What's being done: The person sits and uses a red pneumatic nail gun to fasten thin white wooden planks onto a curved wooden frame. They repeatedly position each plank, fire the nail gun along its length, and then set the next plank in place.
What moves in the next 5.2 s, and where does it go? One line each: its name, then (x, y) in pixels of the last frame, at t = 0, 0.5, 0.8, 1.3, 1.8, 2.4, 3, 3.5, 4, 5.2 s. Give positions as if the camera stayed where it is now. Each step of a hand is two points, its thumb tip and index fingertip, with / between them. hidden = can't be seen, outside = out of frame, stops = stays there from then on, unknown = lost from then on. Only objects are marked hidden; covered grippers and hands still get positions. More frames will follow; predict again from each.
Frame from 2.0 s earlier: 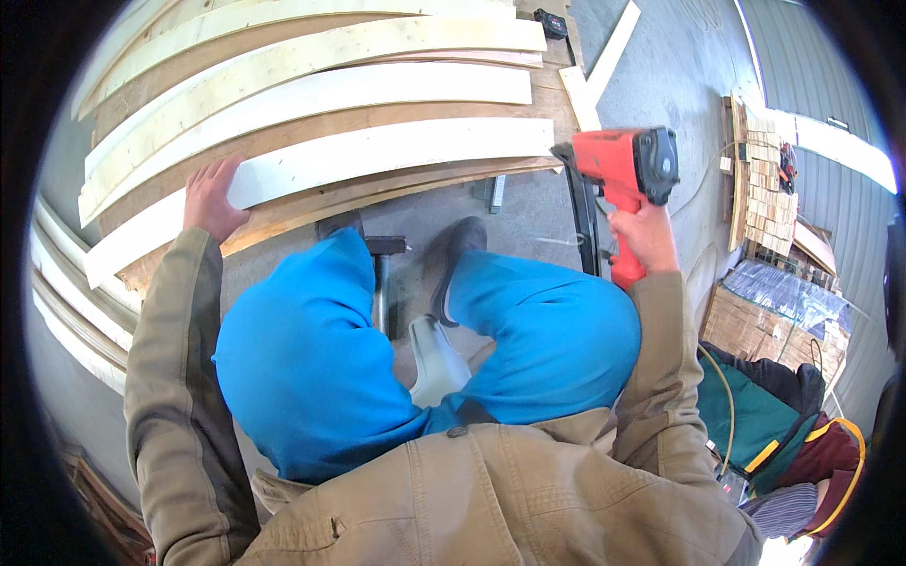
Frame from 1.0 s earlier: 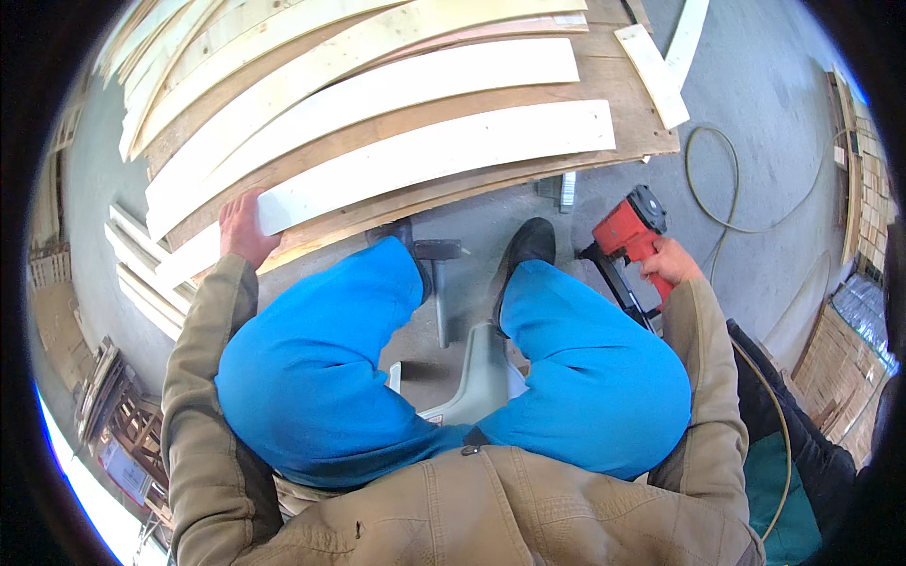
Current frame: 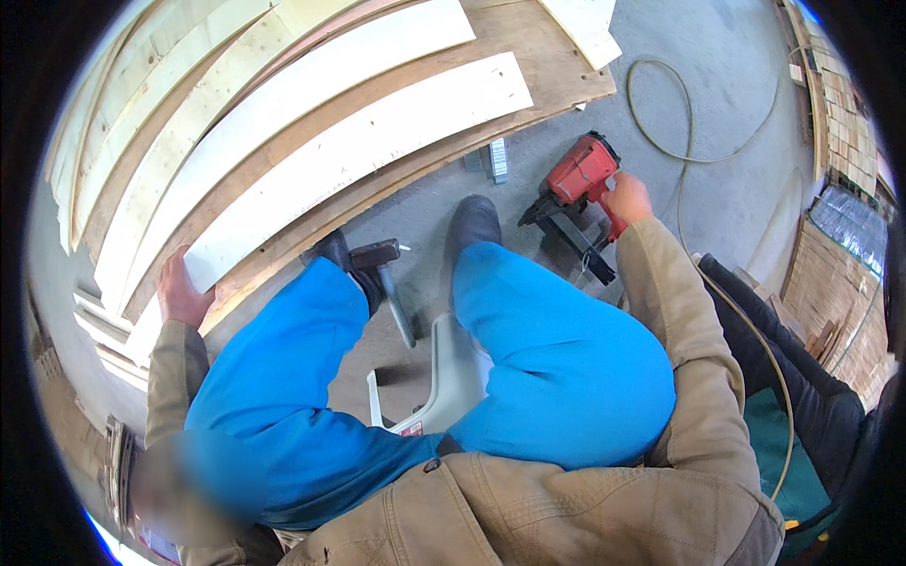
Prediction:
stack of curved white wooden planks: (300, 175) (294, 176) (271, 185) (274, 211) (263, 208) (281, 194) (294, 180) (293, 178) (298, 168) (300, 167)
left hand: (205, 282)/(186, 247) (205, 281)/(188, 239) (199, 288)/(190, 238) (201, 309)/(201, 253) (214, 273)/(190, 249) (211, 272)/(187, 253) (208, 272)/(184, 255) (204, 274)/(181, 256) (199, 278)/(177, 258) (197, 278)/(175, 259)
right hand: (604, 191)/(613, 181) (543, 115)/(519, 55) (503, 112)/(455, 70) (502, 115)/(459, 84) (495, 101)/(455, 68) (502, 100)/(508, 50) (491, 105)/(499, 54) (483, 104)/(497, 67) (493, 104)/(500, 80) (511, 77)/(502, 82)

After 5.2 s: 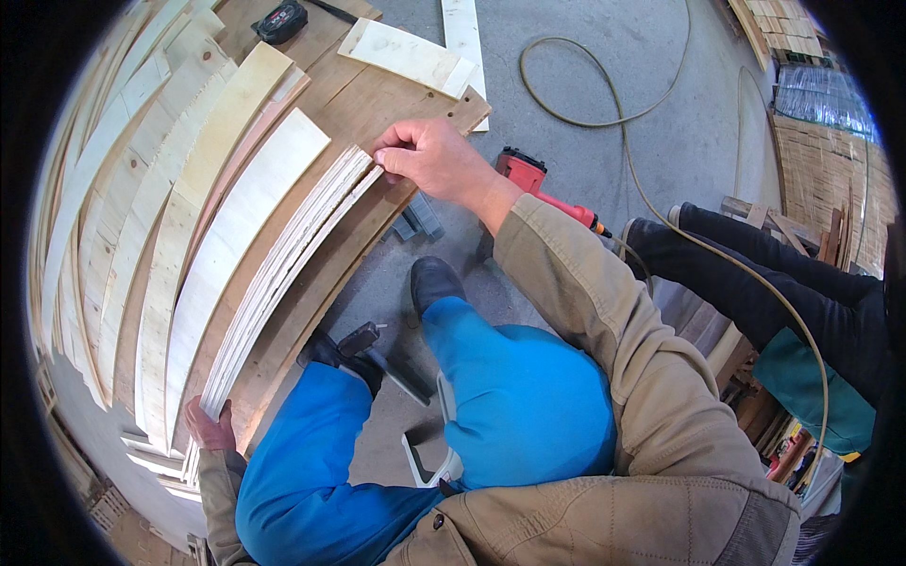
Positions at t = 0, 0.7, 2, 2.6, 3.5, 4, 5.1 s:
right hand: (376, 158)/(376, 162) (390, 173)/(385, 163) (375, 174)/(384, 168) (383, 180)/(384, 172) (386, 162)/(388, 151) (386, 160)/(357, 142) (381, 164)/(352, 145)

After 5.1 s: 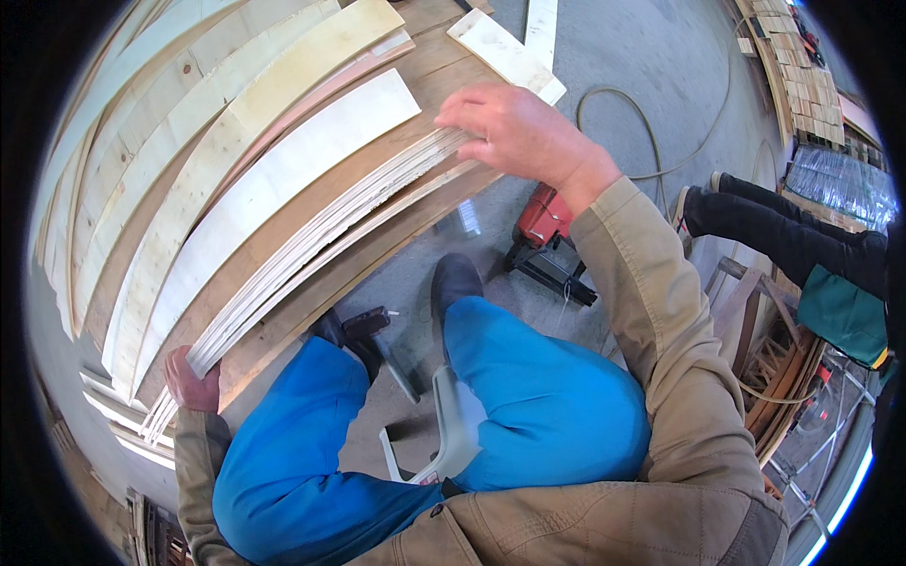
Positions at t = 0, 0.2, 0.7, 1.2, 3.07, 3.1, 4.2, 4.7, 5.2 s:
stack of curved white wooden planks: (280, 260) (279, 265) (277, 268) (281, 259) (283, 255) (283, 256) (311, 288) (301, 296) (272, 313)
left hand: (211, 357)/(187, 347) (211, 356)/(188, 346) (213, 356)/(189, 346) (210, 358)/(187, 343) (210, 361)/(185, 347) (210, 362)/(185, 347) (227, 384)/(213, 349) (229, 377)/(215, 339) (238, 366)/(222, 328)
right hand: (464, 151)/(443, 123) (459, 151)/(434, 131) (466, 148)/(438, 128) (462, 184)/(448, 109) (450, 167)/(441, 119) (450, 166)/(441, 119) (485, 170)/(480, 155) (494, 169)/(488, 149) (510, 154)/(501, 140)

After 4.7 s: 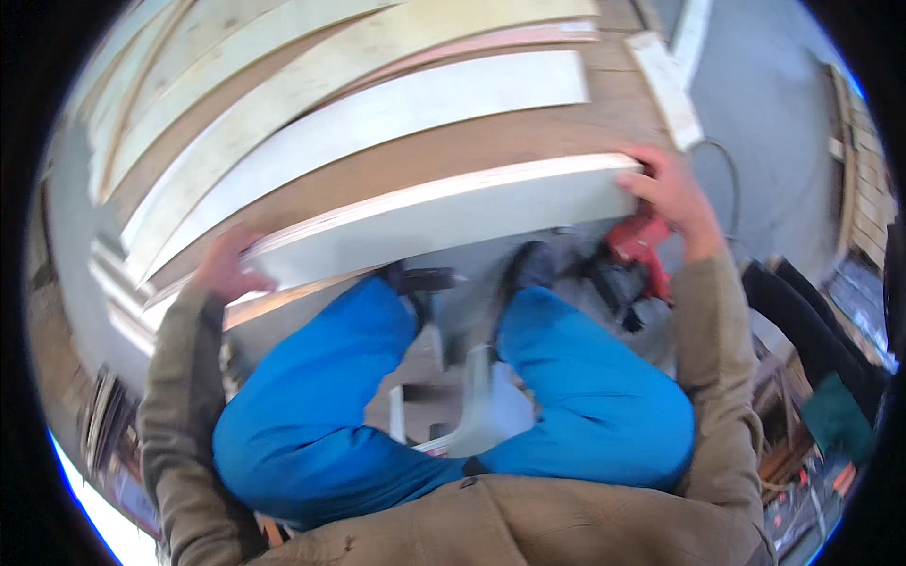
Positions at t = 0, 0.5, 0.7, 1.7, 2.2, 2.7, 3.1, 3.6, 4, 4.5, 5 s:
stack of curved white wooden planks: (389, 231) (346, 239) (372, 232) (435, 204) (439, 206) (445, 197) (479, 195) (507, 191) (514, 190) (497, 191) (480, 193)
left hand: (268, 290)/(264, 245) (283, 282)/(278, 237) (273, 281)/(267, 233) (462, 237)/(481, 132) (530, 216)/(548, 158) (516, 213)/(535, 157) (550, 216)/(567, 148) (574, 196)/(594, 150) (575, 200)/(597, 149) (577, 199)/(597, 152) (585, 199)/(595, 154)
right hand: (619, 181)/(615, 159) (636, 173)/(627, 155) (629, 176)/(622, 156) (603, 175)/(608, 155) (601, 180)/(616, 172) (598, 193)/(611, 177) (594, 192)/(602, 178) (595, 193)/(604, 183) (594, 195)/(603, 184) (596, 195)/(604, 183) (600, 196)/(607, 175)

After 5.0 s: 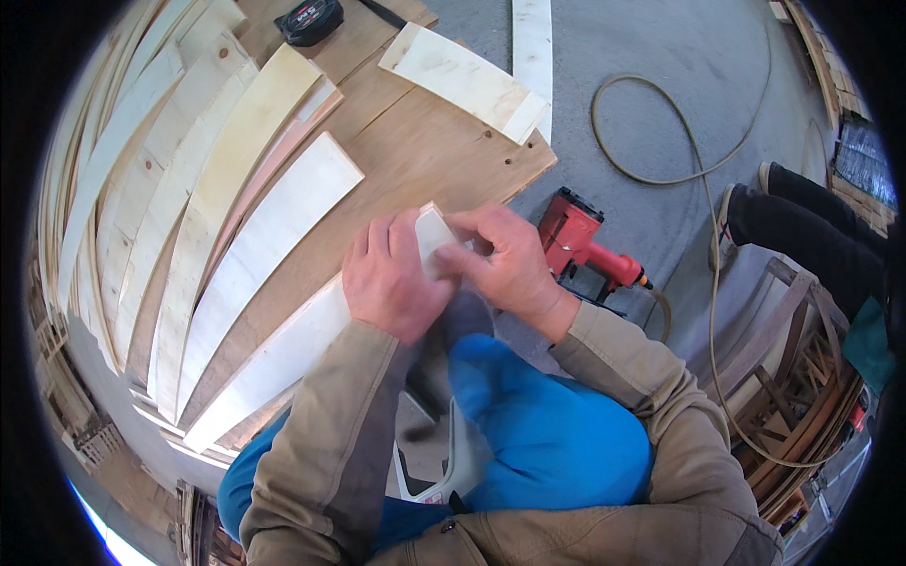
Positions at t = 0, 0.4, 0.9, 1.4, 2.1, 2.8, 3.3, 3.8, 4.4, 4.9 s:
red pneumatic nail gun: (572, 239) (572, 239) (572, 239) (572, 239) (572, 239) (566, 239) (567, 234) (571, 256) (551, 295) (628, 302)
stack of curved white wooden planks: (309, 328) (306, 330) (300, 339) (293, 344) (295, 342) (298, 340) (299, 341) (296, 346) stops
left hand: (440, 258)/(417, 213) (444, 256)/(424, 209) (453, 261)/(419, 200) (406, 286)/(381, 234) (412, 282)/(382, 232) (414, 281)/(386, 234) (413, 279)/(385, 232) (416, 278)/(389, 229) (421, 276)/(393, 227) (424, 276)/(396, 223)
right hand: (442, 257)/(448, 224) (439, 247)/(453, 215) (438, 237)/(450, 223) (436, 238)/(452, 224) (437, 237)/(454, 225) (589, 272)/(593, 248) (601, 257)/(608, 235) (596, 270)/(599, 257) (564, 331)/(558, 312) (602, 381)/(611, 326)

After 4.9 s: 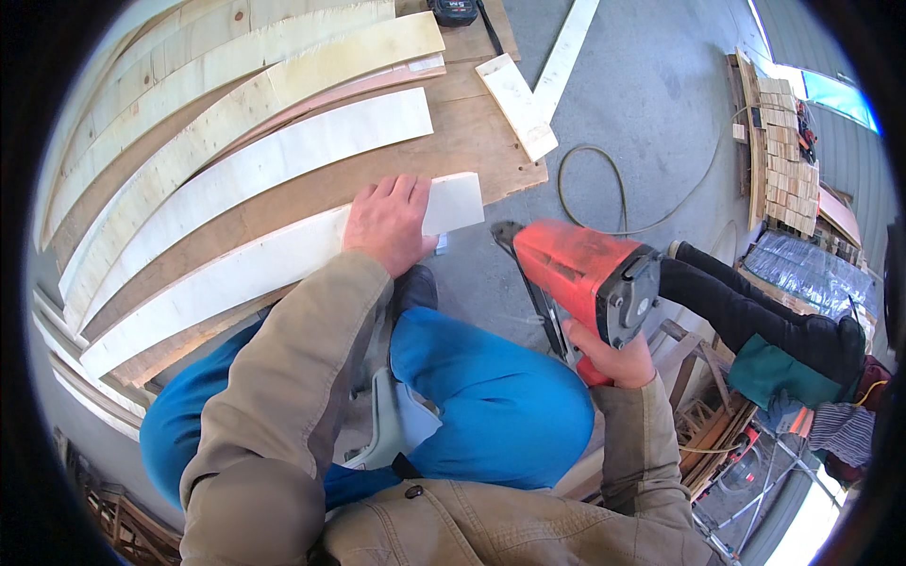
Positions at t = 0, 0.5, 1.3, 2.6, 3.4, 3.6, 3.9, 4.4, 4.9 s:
red pneumatic nail gun: (583, 280) (545, 240) (558, 255) (572, 266) (574, 258) (583, 257) (581, 259) (567, 260) (459, 305)
stack of curved white wooden planks: (272, 263) (270, 265) (273, 263) (260, 274) (235, 281) (237, 282) (234, 284) (234, 284) (217, 288)
left hand: (425, 233)/(427, 181) (429, 230)/(428, 189) (433, 238)/(431, 182) (442, 231)/(437, 187) (188, 330)/(160, 264) (190, 342)/(162, 291) (191, 324)/(171, 284) (185, 325)/(167, 286) (189, 318)/(169, 284)
right hand: (561, 333)/(572, 291) (537, 296)/(538, 263) (541, 327)/(547, 282) (565, 322)/(562, 302) (570, 312)/(565, 289) (579, 312)/(575, 289) (578, 316)/(577, 287) (573, 314)/(565, 290) (488, 363)/(463, 325)

